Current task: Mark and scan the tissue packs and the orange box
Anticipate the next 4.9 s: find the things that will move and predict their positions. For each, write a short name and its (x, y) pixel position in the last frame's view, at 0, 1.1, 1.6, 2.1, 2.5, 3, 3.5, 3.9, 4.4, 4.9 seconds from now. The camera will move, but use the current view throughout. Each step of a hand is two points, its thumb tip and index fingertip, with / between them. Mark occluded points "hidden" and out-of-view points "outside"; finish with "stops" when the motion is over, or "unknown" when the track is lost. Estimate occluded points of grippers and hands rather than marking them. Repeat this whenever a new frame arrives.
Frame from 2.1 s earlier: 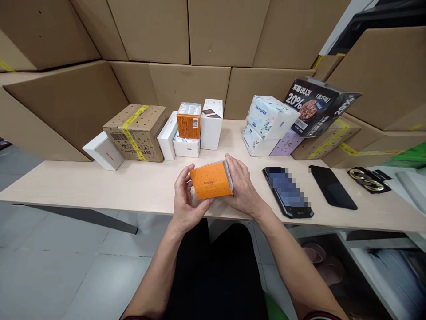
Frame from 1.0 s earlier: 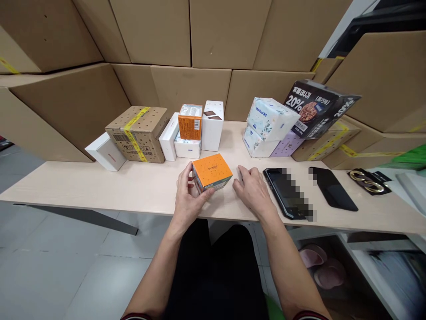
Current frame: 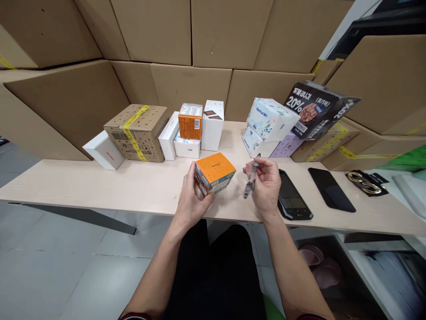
black and clear pen: (252, 179) (246, 182) (255, 177) (246, 149) (247, 155) (248, 153) (246, 153) (248, 153) (243, 175) (235, 181)
right hand: (247, 167)/(255, 161) (233, 171)/(229, 162) (239, 165)/(238, 161) (224, 148)/(224, 157) (230, 153)/(229, 162) (226, 154)/(226, 162) (226, 154)/(225, 162) (228, 154)/(226, 161) (243, 171)/(232, 161) (238, 175)/(227, 167)

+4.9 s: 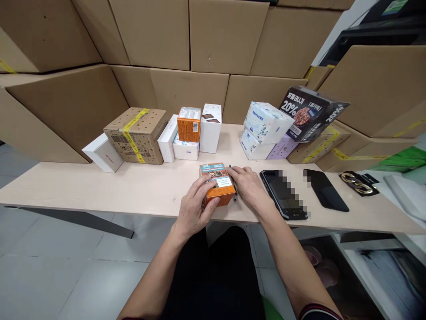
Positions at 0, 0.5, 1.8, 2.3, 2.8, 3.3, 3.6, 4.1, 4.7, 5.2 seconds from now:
orange box: (218, 182) (217, 182) (205, 179) stops
rugged black handheld scanner: (284, 194) (279, 192) (245, 194) (238, 202) (239, 201) (236, 198) (235, 195) (234, 194) (285, 189) (287, 191)
left hand: (216, 198)/(217, 182) (215, 197)/(217, 182) (205, 203)/(214, 193) (213, 186)/(233, 176) (215, 184)/(234, 176) (215, 182)/(232, 173) (215, 181)/(230, 174) (215, 180)/(232, 173) (193, 205)/(201, 190) (192, 180)/(196, 175)
right hand: (236, 177)/(226, 169) (268, 203)/(293, 188) (237, 213)/(271, 189) (229, 218)/(262, 196) (230, 218)/(261, 195) (228, 215)/(259, 192) (228, 213)/(260, 191) (228, 213)/(260, 191) (269, 201)/(306, 186) (277, 197)/(302, 187)

